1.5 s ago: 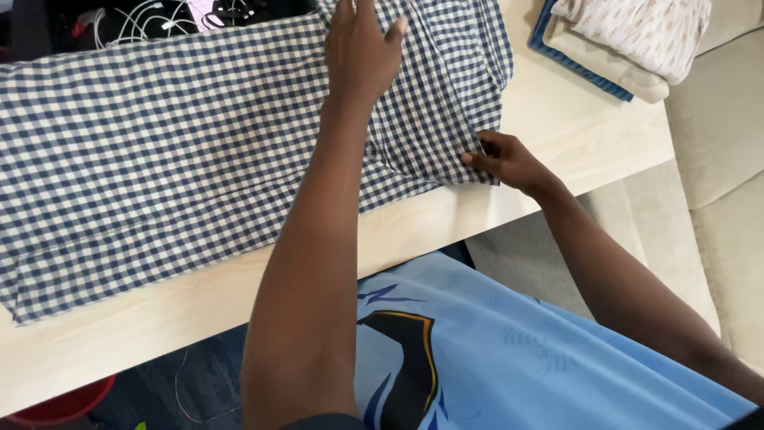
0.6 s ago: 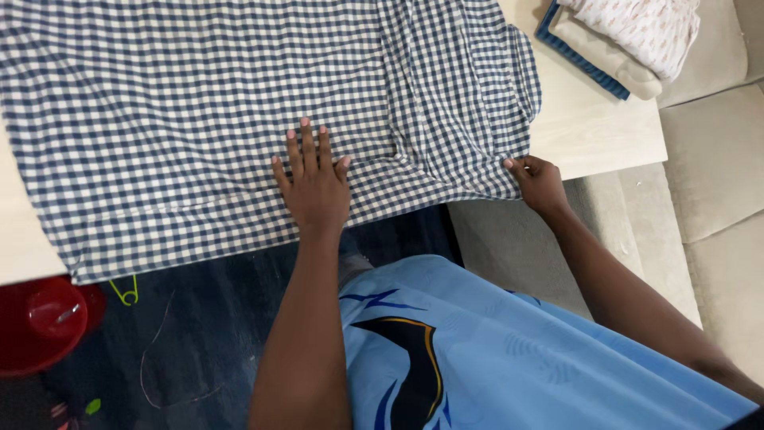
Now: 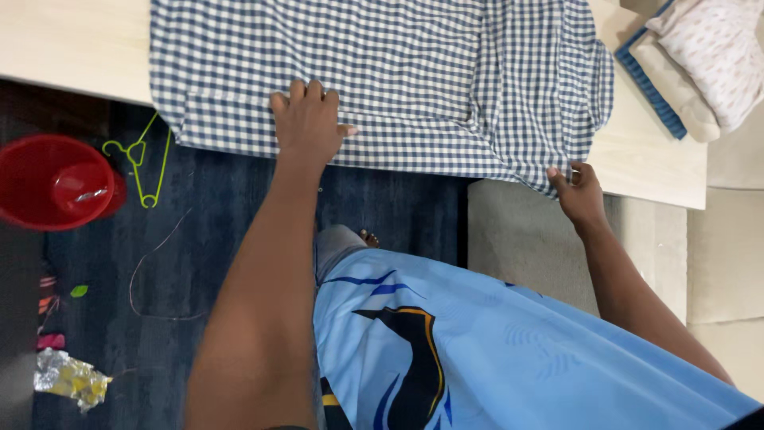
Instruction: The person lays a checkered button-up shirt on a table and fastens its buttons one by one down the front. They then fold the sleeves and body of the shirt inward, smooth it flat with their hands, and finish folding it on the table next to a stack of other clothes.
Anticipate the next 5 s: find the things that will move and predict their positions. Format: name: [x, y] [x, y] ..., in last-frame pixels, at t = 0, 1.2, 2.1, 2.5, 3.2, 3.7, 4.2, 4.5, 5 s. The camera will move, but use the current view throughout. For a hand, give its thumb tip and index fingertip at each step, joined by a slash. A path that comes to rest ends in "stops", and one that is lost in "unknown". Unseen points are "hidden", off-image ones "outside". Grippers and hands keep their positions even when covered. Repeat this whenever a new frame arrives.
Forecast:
blue and white checkered shirt: [376, 60] [370, 62] [376, 69] [351, 70] [360, 71] [353, 47] [364, 46] [367, 58] [373, 61]
left hand: [355, 130]/[328, 109] [244, 100]/[217, 75] [341, 81]/[339, 68] [462, 95]/[448, 80] [471, 46]/[454, 47] outside outside [533, 30]/[545, 24] [503, 8]/[500, 3]
right hand: [552, 169]/[572, 168] [366, 98]/[378, 99] [526, 144]/[530, 143] [549, 163]/[556, 166] [598, 123]/[570, 132] [562, 144]/[554, 139] [556, 142]/[556, 154] [564, 126]/[552, 160] [564, 129]/[554, 173]

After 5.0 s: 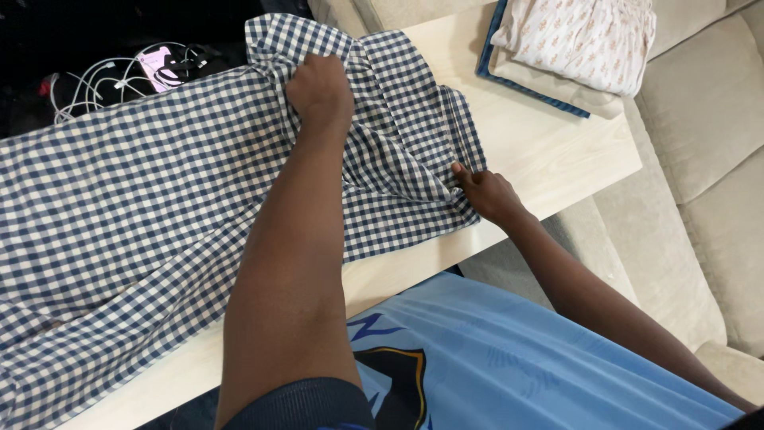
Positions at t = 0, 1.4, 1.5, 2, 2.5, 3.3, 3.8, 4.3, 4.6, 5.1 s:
blue and white checkered shirt: [233, 209] [216, 205] [213, 216] [210, 199] [227, 188] [264, 198] [191, 278] [164, 306] [178, 293] [212, 241]
left hand: [331, 82]/[326, 77] [377, 83]/[370, 66] [376, 129]/[372, 113] [344, 226]/[321, 199] [248, 235]/[236, 213] [209, 292]/[187, 277] [141, 360]/[134, 346] [22, 371]/[139, 323] [94, 394]/[130, 354] [111, 348]/[92, 336]
right hand: [456, 165]/[471, 204] [459, 205]/[462, 192] [463, 220]/[458, 193] [477, 190]/[483, 196] [485, 180]/[491, 181] [429, 229]/[444, 202] [177, 375]/[135, 358] [138, 392]/[102, 392] [129, 356]/[90, 362] [25, 305]/[36, 291]

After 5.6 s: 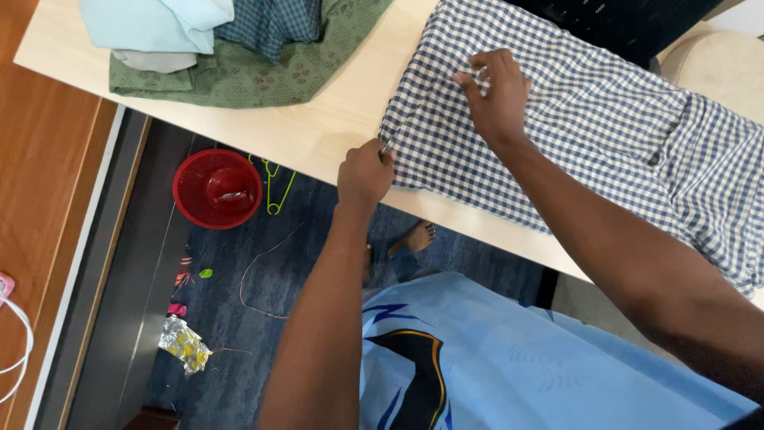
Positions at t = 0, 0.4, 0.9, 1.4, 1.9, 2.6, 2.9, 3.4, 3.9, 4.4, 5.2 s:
blue and white checkered shirt: [579, 143] [563, 156] [544, 152] [552, 146] [540, 148] [522, 140] [532, 137] [532, 147] [528, 147] [533, 144] [545, 147]
left hand: [394, 152]/[384, 152] [424, 128]/[396, 123] [410, 130]/[398, 109] [404, 150]/[384, 122] [517, 205]/[505, 183] [605, 242]/[613, 216] [618, 223]/[631, 209] [669, 197]/[702, 198] [669, 166]/[679, 156] [642, 203]/[642, 181] [548, 231]/[539, 199]
right hand: [460, 74]/[472, 68] [489, 162]/[493, 151] [522, 217]/[545, 201] [543, 237]/[563, 217] [604, 252]/[610, 238] [693, 234]/[701, 239] [693, 244]/[701, 248] [693, 255]/[691, 260] [685, 256]/[685, 269] [694, 273]/[704, 283] [711, 285]/[734, 282]

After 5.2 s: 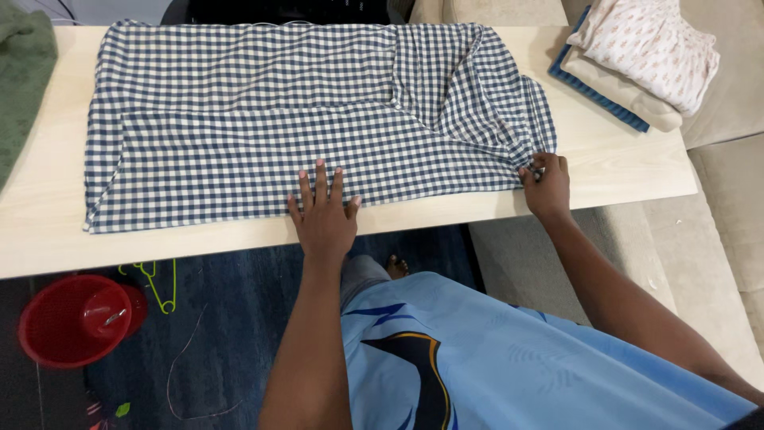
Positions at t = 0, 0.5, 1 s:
blue and white checkered shirt: [316, 122] [336, 126] [348, 121]
left hand: [357, 197]/[337, 172] [287, 182]/[268, 159] [223, 189]/[194, 165]
right hand: [522, 170]/[537, 159] [468, 174]/[480, 156] [469, 165]/[482, 145]

